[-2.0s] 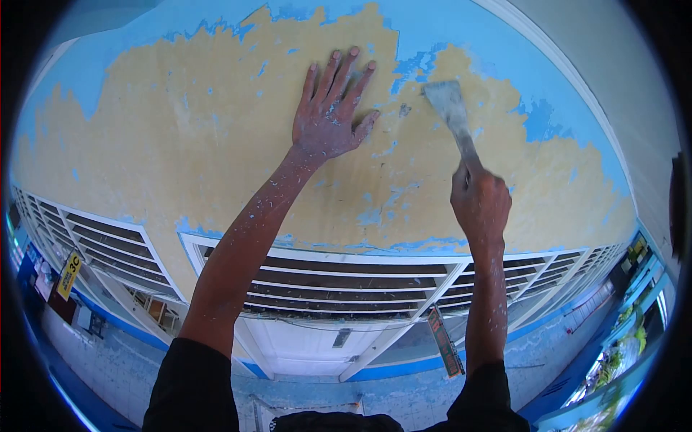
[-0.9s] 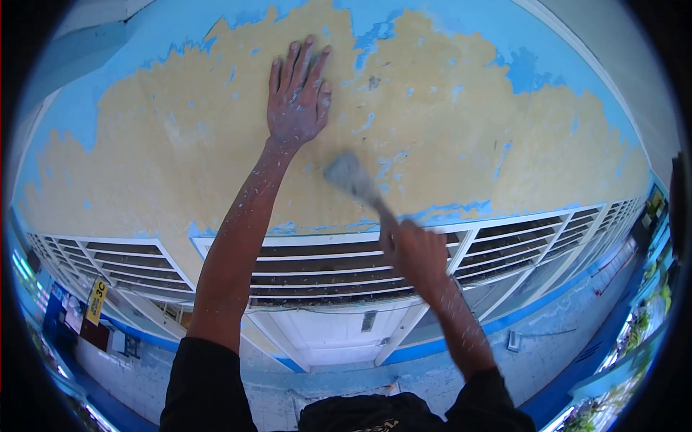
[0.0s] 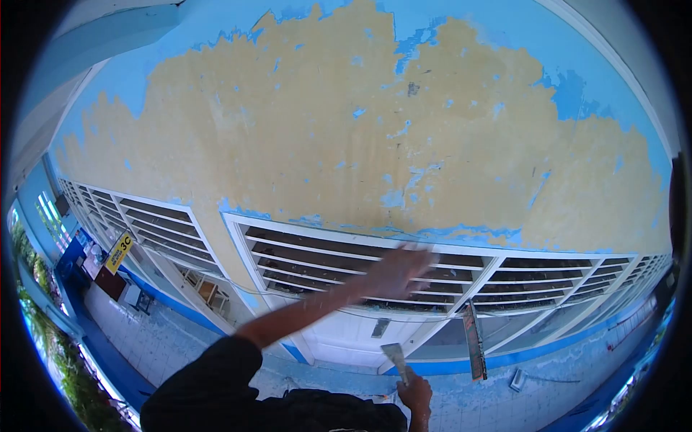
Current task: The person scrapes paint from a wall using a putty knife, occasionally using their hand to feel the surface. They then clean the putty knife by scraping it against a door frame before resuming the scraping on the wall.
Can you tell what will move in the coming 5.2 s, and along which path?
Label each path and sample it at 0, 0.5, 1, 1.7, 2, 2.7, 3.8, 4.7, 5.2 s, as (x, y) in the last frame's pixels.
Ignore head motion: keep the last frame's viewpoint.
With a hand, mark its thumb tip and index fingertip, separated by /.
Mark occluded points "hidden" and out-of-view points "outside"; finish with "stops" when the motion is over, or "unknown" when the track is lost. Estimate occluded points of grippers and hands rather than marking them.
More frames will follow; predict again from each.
metal putty knife: (401, 366) (337, 369) (333, 363) (341, 359) (337, 349) (341, 351) (332, 350) (338, 344) (378, 286)
left hand: (424, 284)/(434, 259) (318, 356)/(317, 350) (307, 344)/(308, 345) (307, 341)/(308, 337) (288, 325)/(292, 331) (311, 327)/(312, 331) (304, 323)/(309, 322) (284, 309)/(304, 304) (297, 306)/(295, 306)
right hand: (399, 383)/(406, 368) (348, 382)/(349, 373) (345, 376)/(348, 369) (350, 374)/(353, 364) (349, 365)/(351, 353) (353, 367)/(354, 353) (349, 360)/(342, 358) (355, 355)/(346, 354) (388, 323)/(391, 301)

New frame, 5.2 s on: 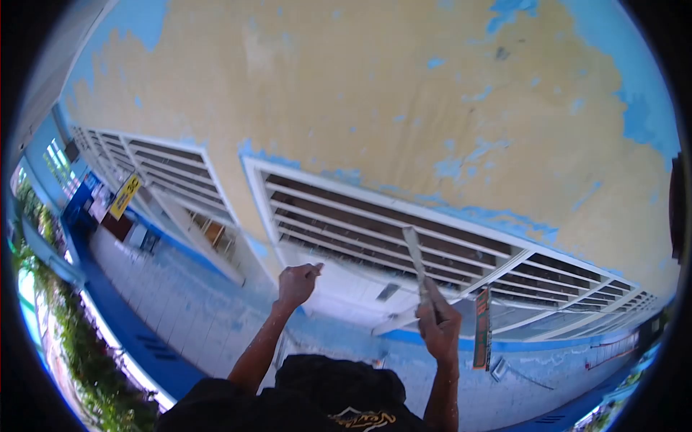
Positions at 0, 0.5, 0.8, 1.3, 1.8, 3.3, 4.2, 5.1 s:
metal putty knife: (418, 265) (564, 81) (569, 59) (569, 49) (569, 51) (572, 48) (566, 54) (563, 49)
left hand: (317, 270)/(314, 269) (427, 91)/(393, 15) (425, 95)/(399, 26) unknown
right hand: (424, 308)/(429, 283) (566, 136)/(569, 110) (569, 112)/(575, 94) (575, 103)/(577, 86) (575, 99)/(579, 72) (574, 89)/(576, 87) (571, 100)/(574, 82) (566, 96)/(570, 89)

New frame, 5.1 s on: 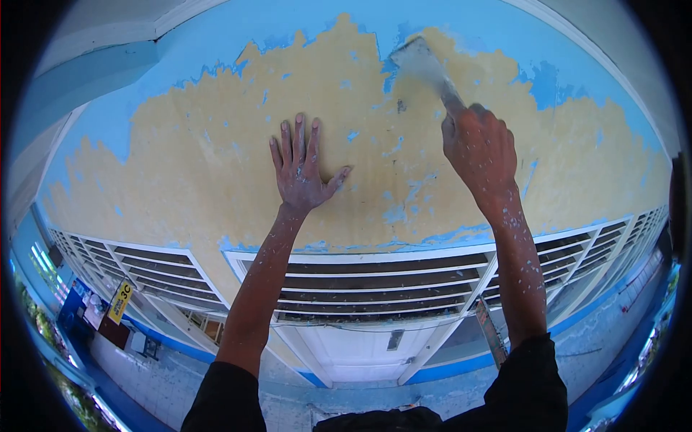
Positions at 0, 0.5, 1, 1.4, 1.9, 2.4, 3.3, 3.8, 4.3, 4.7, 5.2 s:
metal putty knife: (439, 82) (437, 67) (438, 88) (426, 82) (420, 72) (435, 104) (427, 87) (425, 99) (417, 85) (411, 77) (407, 75)
right hand: (453, 120)/(456, 111) (451, 107)/(456, 101) (448, 129)/(449, 114) (436, 126)/(436, 102) (433, 119)/(436, 103) (449, 149)/(448, 119) (449, 136)/(452, 130) (443, 142)/(443, 124) (434, 131)/(437, 120) (429, 122)/(427, 96) (420, 111)/(421, 95)

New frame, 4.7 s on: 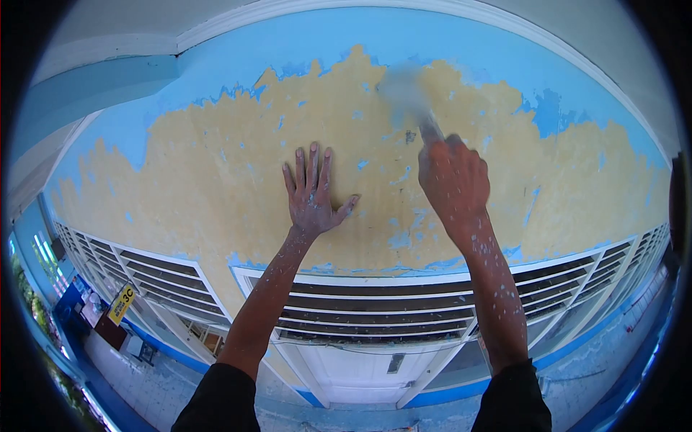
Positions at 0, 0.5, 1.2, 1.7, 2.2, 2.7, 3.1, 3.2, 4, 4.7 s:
metal putty knife: (418, 111) (415, 109) (420, 105) (402, 95) (381, 102) (413, 102) (383, 114) (380, 91) (364, 84) (325, 86)
right hand: (434, 154)/(433, 130) (426, 144)/(427, 129) (426, 145)/(430, 128) (396, 141)/(398, 140) (363, 139)/(365, 141) (397, 137)/(408, 122) (373, 146)/(381, 142) (366, 136)/(368, 131) (359, 124)/(363, 105) (322, 132)/(329, 121)

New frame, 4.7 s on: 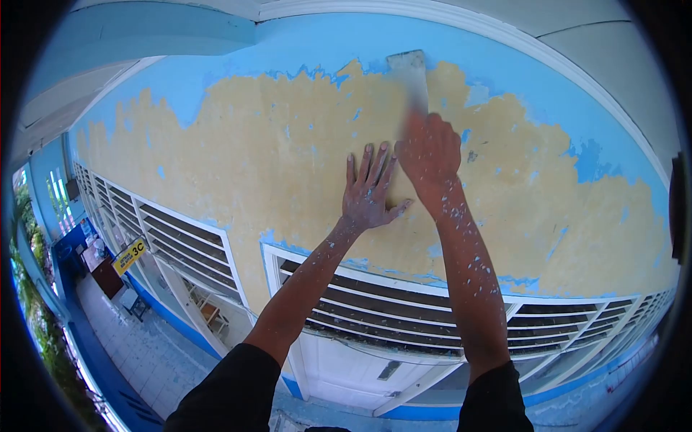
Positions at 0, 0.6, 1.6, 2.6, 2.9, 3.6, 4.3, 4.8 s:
metal putty knife: (415, 93) (352, 113) (343, 97) (318, 102) (314, 105) (301, 155) (321, 92) (318, 83)
left hand: (406, 200)/(394, 155) (389, 197)/(385, 166) (394, 198)/(386, 168) (404, 197)/(390, 153) (408, 203)/(392, 154) (304, 159)/(322, 148) (321, 110)/(321, 91) (320, 105)/(318, 90)
right hand: (404, 134)/(412, 126) (346, 148)/(351, 144) (337, 132)/(338, 131) (311, 135)/(311, 135) (308, 134)/(306, 135) (313, 188)/(321, 174) (499, 94)/(511, 69) (501, 97)/(512, 73)

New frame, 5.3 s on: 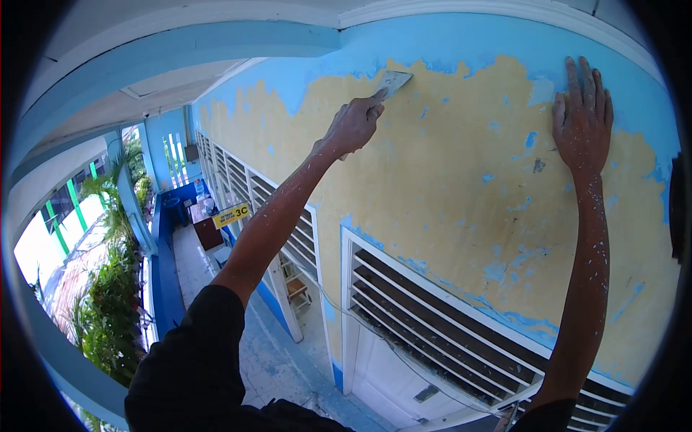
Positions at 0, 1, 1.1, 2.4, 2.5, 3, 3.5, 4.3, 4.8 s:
metal putty knife: (381, 96) (364, 90) (365, 92) (348, 76) (356, 96) (355, 89) (337, 85) (351, 106) (348, 83)
left hand: (382, 104)/(383, 92) (366, 102)/(370, 97) (362, 103)/(368, 100) (352, 90)/(354, 80) (354, 108)/(358, 95) (356, 101)/(359, 90) (345, 96)/(350, 95) (349, 113)/(355, 111) (352, 94)/(353, 84)

